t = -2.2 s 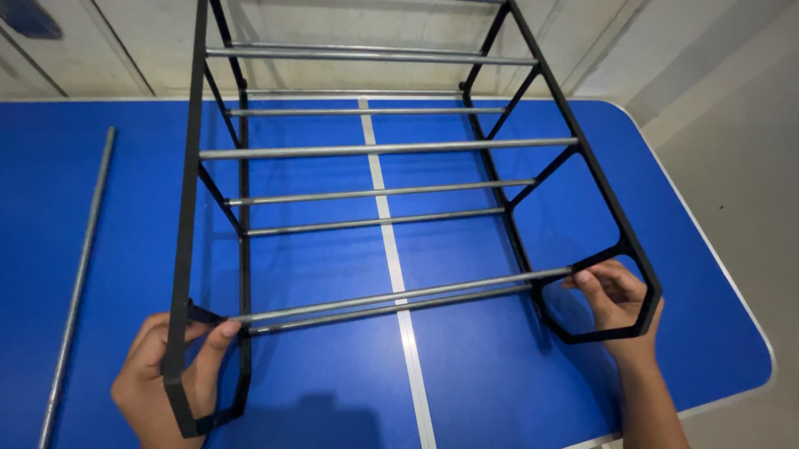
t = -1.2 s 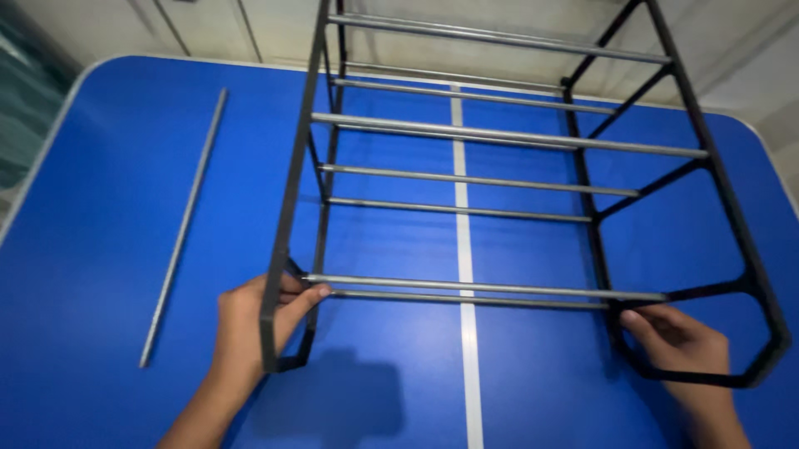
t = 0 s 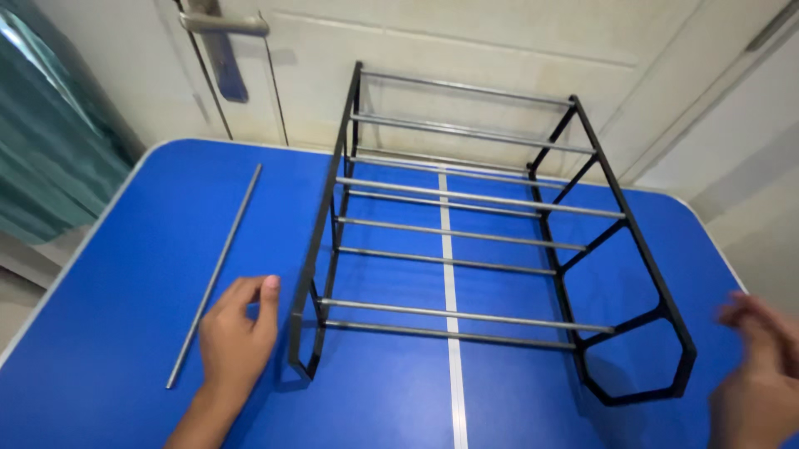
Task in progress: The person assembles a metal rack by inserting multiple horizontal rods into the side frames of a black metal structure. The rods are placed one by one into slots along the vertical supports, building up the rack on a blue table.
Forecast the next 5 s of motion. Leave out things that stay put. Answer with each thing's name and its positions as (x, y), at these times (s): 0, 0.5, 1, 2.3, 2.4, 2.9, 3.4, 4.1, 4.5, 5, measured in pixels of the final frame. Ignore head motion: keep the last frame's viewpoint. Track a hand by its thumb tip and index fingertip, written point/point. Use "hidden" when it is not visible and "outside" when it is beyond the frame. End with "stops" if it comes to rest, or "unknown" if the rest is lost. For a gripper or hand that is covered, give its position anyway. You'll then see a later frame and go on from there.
black rack with silver rods: (464, 231) (464, 231) (464, 231) (454, 226) (457, 223) (455, 223) (458, 224) (444, 219) (446, 223) (451, 220)
silver metal rod: (216, 274) (219, 260) (234, 245) (470, 259) (471, 258) (481, 266) (494, 290) (434, 289) (437, 290) (452, 292)
left hand: (273, 280)/(273, 281) (203, 322)/(182, 298) (187, 333)/(182, 311) (278, 304)/(293, 257) (280, 308)/(295, 257) (291, 309)/(297, 259) (304, 310)/(305, 266) (307, 293)/(279, 252) (319, 278)/(316, 264) (310, 268)/(305, 268)
right hand: (740, 326)/(728, 315) (526, 308)/(523, 298) (272, 370)/(255, 338) (439, 268)/(435, 257) (440, 265)/(435, 254) (440, 270)/(436, 260) (435, 288)/(434, 279) (591, 301)/(599, 268) (665, 323)/(665, 300) (671, 314)/(663, 305)

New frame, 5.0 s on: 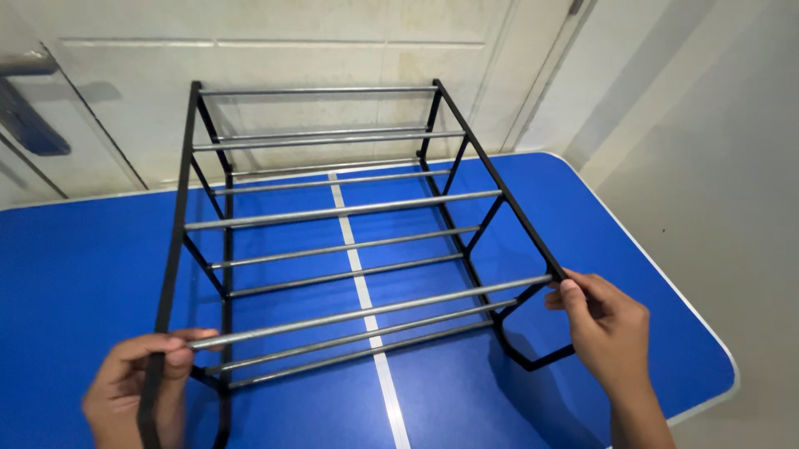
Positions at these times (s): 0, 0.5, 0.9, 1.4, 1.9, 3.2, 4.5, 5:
black rack with silver rods: (347, 239) (344, 241) (344, 238) (344, 238) (344, 238) (339, 239) (347, 252) (352, 258)
silver metal rod: (371, 312) (368, 310) (367, 308) (369, 308) (369, 308) (356, 316) (375, 324) (377, 337)
left hand: (183, 343)/(178, 343) (180, 344)/(176, 345) (179, 343)/(175, 342) (179, 343)/(175, 340) (177, 345)/(174, 340) (171, 349)/(145, 313) (112, 410)/(195, 382) (140, 305)/(179, 266)
right hand: (567, 282)/(560, 274) (566, 284)/(559, 275) (563, 283)/(557, 275) (562, 283)/(555, 274) (563, 283)/(556, 273) (571, 289)/(551, 278) (575, 317)/(511, 313) (531, 243)/(496, 224)

